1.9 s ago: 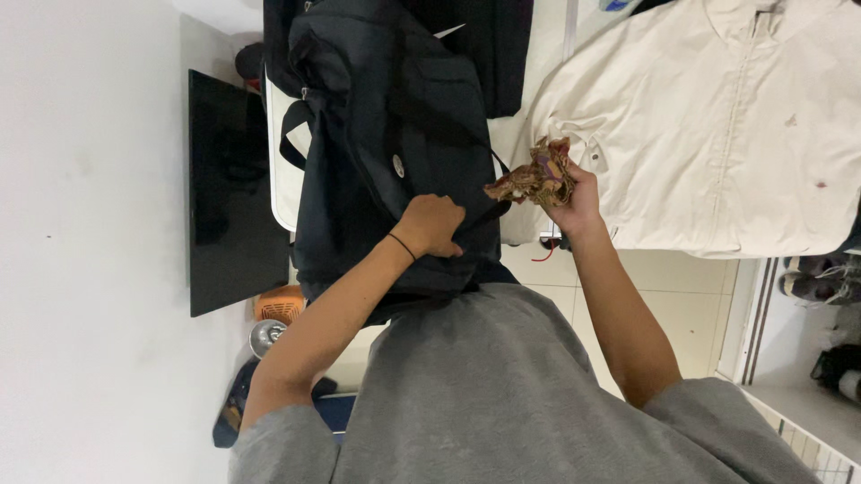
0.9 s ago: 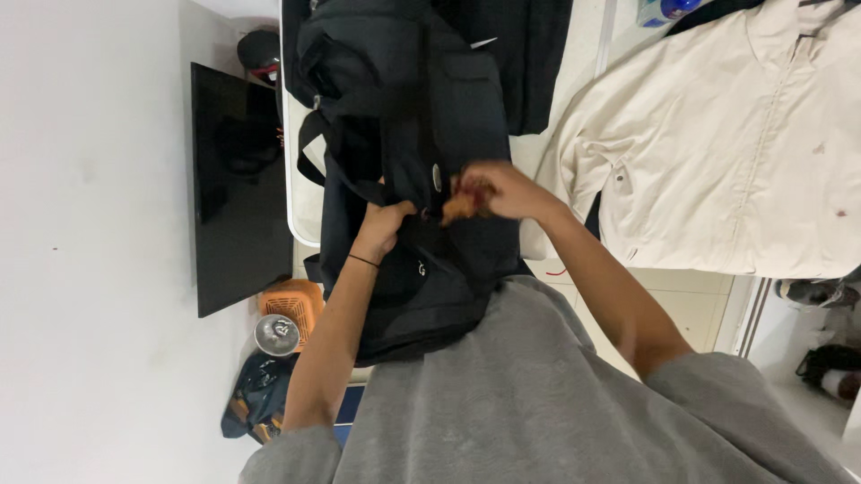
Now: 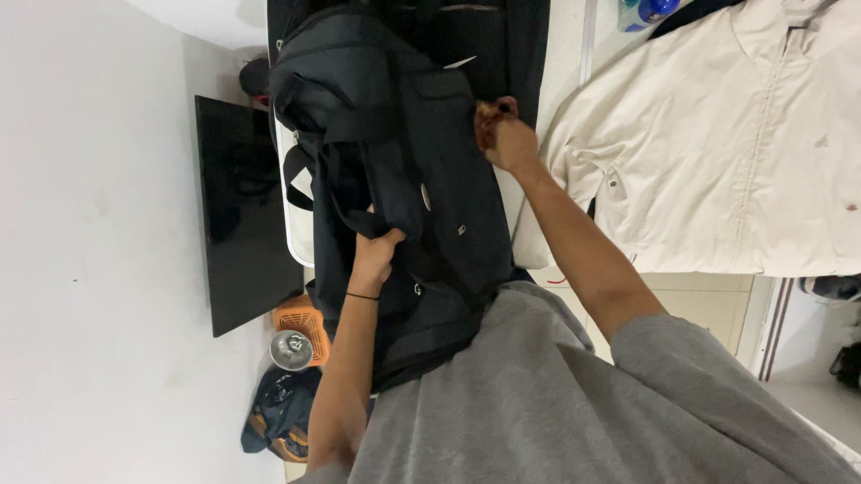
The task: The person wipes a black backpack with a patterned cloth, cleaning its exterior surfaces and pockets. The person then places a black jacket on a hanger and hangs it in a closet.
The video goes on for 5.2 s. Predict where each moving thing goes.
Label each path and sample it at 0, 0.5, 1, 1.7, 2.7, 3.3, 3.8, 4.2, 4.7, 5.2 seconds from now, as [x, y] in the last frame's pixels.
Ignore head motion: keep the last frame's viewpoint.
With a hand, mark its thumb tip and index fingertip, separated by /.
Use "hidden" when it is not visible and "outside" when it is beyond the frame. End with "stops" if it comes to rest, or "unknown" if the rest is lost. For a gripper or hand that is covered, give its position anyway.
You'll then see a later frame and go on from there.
black duffel-style backpack: [398, 191] [395, 186] [398, 191] [394, 191] [395, 190] [395, 203] [400, 199] [412, 192] [428, 180] [421, 182]
brown and red patterned cloth: [490, 124] [474, 220] [539, 171] [443, 237] [479, 230] [446, 188] [468, 148] [480, 168] [496, 128] [403, 148]
left hand: [402, 235]/[392, 194] [401, 230]/[392, 192] [403, 235]/[396, 197] [403, 232]/[395, 195] [401, 227]/[391, 205] [402, 226]/[393, 208] [405, 228]/[399, 211] [426, 237]/[401, 251] [399, 153]/[355, 120] [390, 176]/[388, 143]
right hand: [483, 139]/[481, 125] [481, 234]/[475, 228] [516, 181]/[514, 164] [474, 246]/[451, 231] [489, 243]/[474, 233] [455, 206]/[447, 194] [469, 189]/[468, 176] [495, 169]/[488, 159] [493, 137]/[482, 124] [430, 156]/[419, 149]

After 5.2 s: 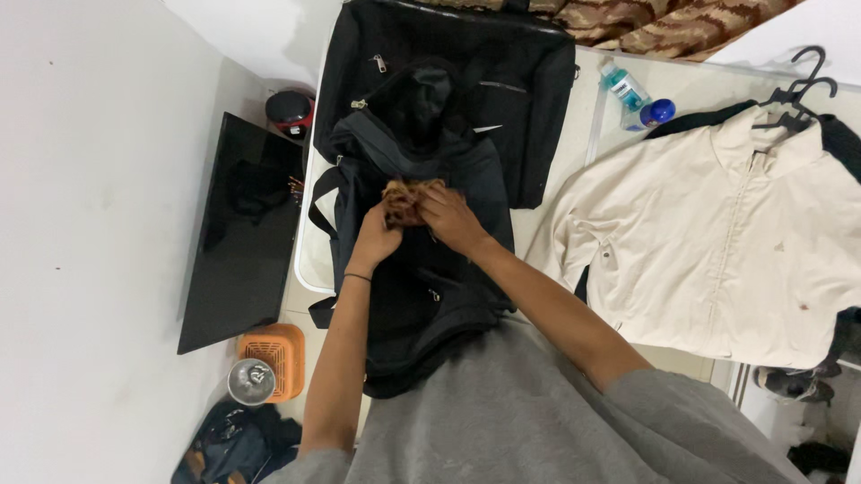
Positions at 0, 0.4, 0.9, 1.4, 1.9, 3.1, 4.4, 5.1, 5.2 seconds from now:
black duffel-style backpack: [420, 235] [417, 232] [414, 223] [438, 223] [450, 239] [460, 220] [421, 250] [438, 193] [439, 197]
brown and red patterned cloth: [410, 202] [446, 241] [489, 203] [590, 212] [453, 196] [644, 196] [468, 234] [541, 196] [535, 177]
left hand: [392, 224]/[397, 194] [320, 250]/[309, 251] [356, 256]/[344, 243] [368, 272]/[358, 244] [374, 292]/[373, 263] [446, 275]/[413, 232] [419, 323]/[408, 290] [366, 235]/[332, 218] [362, 234]/[340, 230]
right hand: [434, 214]/[425, 206] [437, 266]/[450, 243] [477, 243]/[475, 222] [533, 241]/[568, 218] [450, 239]/[462, 204] [615, 233]/[660, 176] [428, 201]/[417, 163] [517, 198]/[542, 158] [526, 191]/[538, 150]

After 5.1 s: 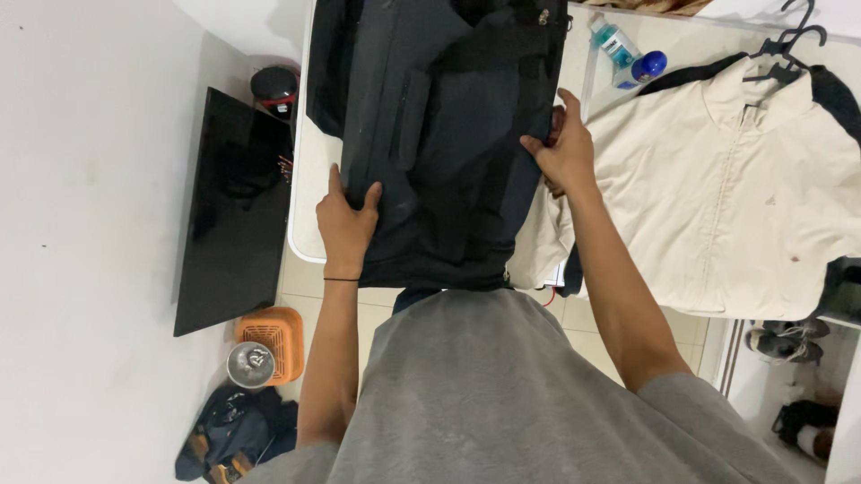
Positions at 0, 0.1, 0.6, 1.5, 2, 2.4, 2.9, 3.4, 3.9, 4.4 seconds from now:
black duffel-style backpack: [451, 141] [451, 147] [456, 155] [443, 159] [442, 163] [438, 163] [424, 162] [431, 148] [417, 166] [429, 150]
brown and red patterned cloth: [554, 141] [554, 113] [418, 128] [582, 157] [367, 202] [362, 181] [339, 313] [348, 336] [358, 100] hidden
left hand: [378, 188]/[341, 172] [374, 187]/[349, 185] [355, 190]/[351, 196] [353, 184]/[347, 178] [355, 138]/[349, 132] [346, 141]/[349, 143] [341, 142]/[338, 135] [338, 156]/[337, 145] [345, 172]/[312, 145] [378, 186]/[359, 182]
right hand: [531, 144]/[555, 101] [543, 131]/[558, 83] [430, 166]/[442, 90] [613, 144]/[596, 129] [381, 232]/[366, 227] [372, 220]/[351, 204] [368, 322]/[351, 325] [378, 311]/[356, 313] [395, 172]/[367, 140] unknown

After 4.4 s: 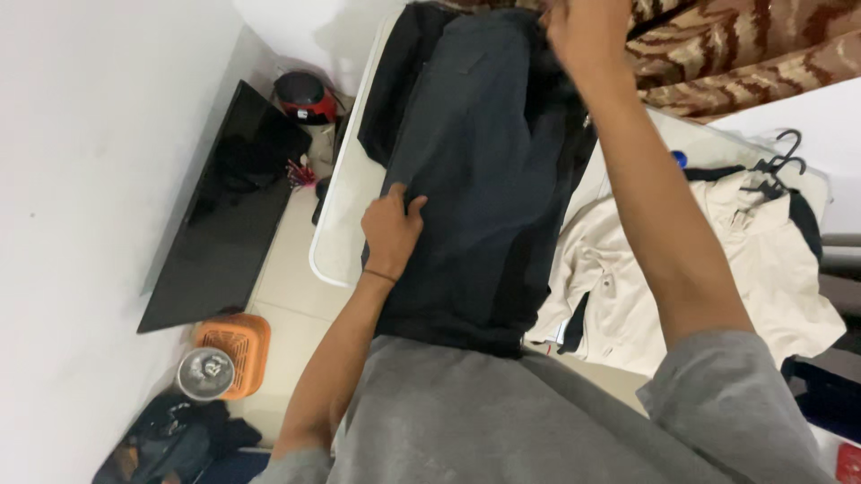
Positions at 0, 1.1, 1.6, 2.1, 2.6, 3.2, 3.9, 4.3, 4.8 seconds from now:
black duffel-style backpack: [478, 181] [479, 201] [491, 196] [480, 178] [488, 189] [475, 190] [480, 185] [483, 178] [490, 184]
brown and red patterned cloth: hidden [473, 128] [476, 244] [524, 265] [520, 157] [452, 134] [472, 91] [485, 104] [513, 157]
left hand: [422, 204]/[403, 197] [476, 231]/[468, 237] [392, 213]/[387, 213] [366, 179]/[366, 181] [404, 171]/[397, 165] [381, 164]/[384, 173] [368, 158]/[389, 164] [392, 166]/[386, 160] [405, 169]/[412, 123]

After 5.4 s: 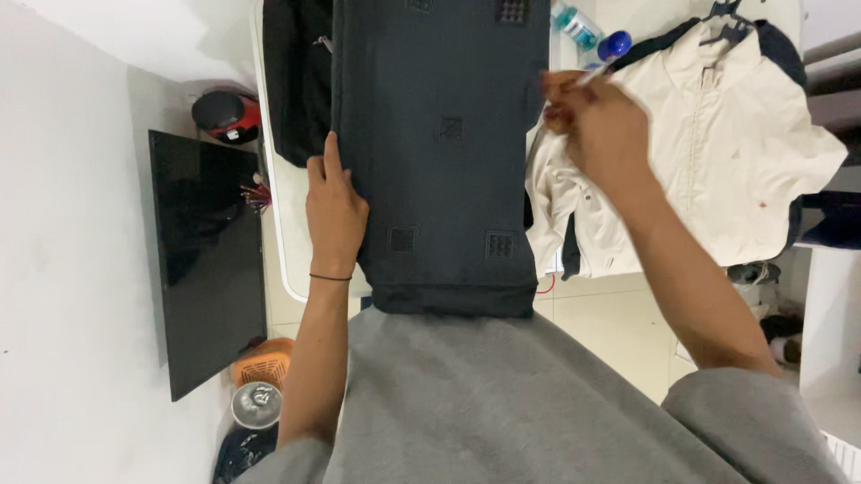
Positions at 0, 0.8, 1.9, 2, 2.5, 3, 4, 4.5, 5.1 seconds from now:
brown and red patterned cloth: [561, 100] [461, 216] [415, 140] [408, 138] [431, 77] [493, 55] outside outside outside
left hand: [344, 168]/[329, 128] [344, 159]/[333, 117] [370, 114]/[329, 76] [366, 112]/[332, 73] [360, 114]/[336, 74] [351, 117]/[329, 76] [351, 116]/[337, 88] stops
right hand: [547, 141]/[531, 122] [500, 226]/[473, 224] [450, 174]/[424, 162] [452, 142]/[430, 135] [463, 82]/[452, 71] [512, 87]/[490, 68] [450, 12]/outside outside [455, 6]/outside

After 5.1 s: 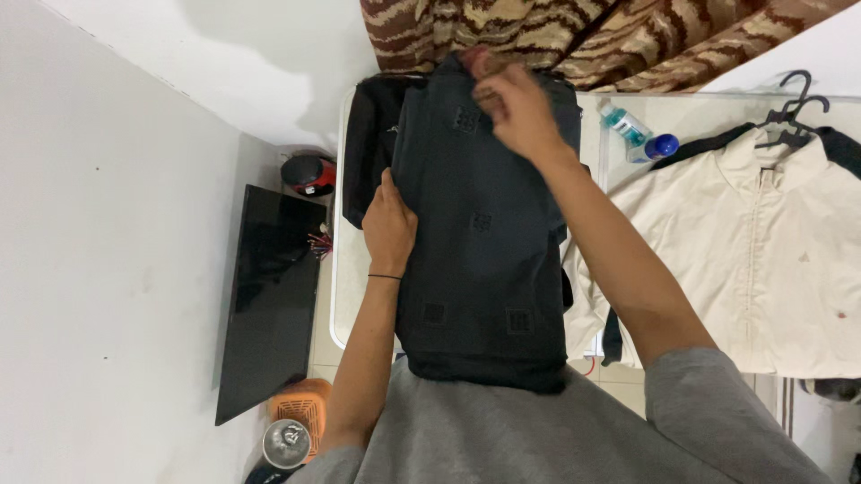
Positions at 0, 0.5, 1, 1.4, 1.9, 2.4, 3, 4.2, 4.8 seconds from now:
brown and red patterned cloth: [484, 70] [419, 114] [455, 182] [507, 145] [448, 254] [435, 215] [468, 107] [498, 131] [472, 248]
right hand: [498, 120]/[481, 99] [458, 146]/[434, 129] [490, 200]/[474, 189] [519, 186]/[501, 161] [483, 255]/[455, 243] [465, 220]/[441, 221] [483, 127]/[468, 106] [520, 156]/[506, 145] [487, 240]/[473, 228]

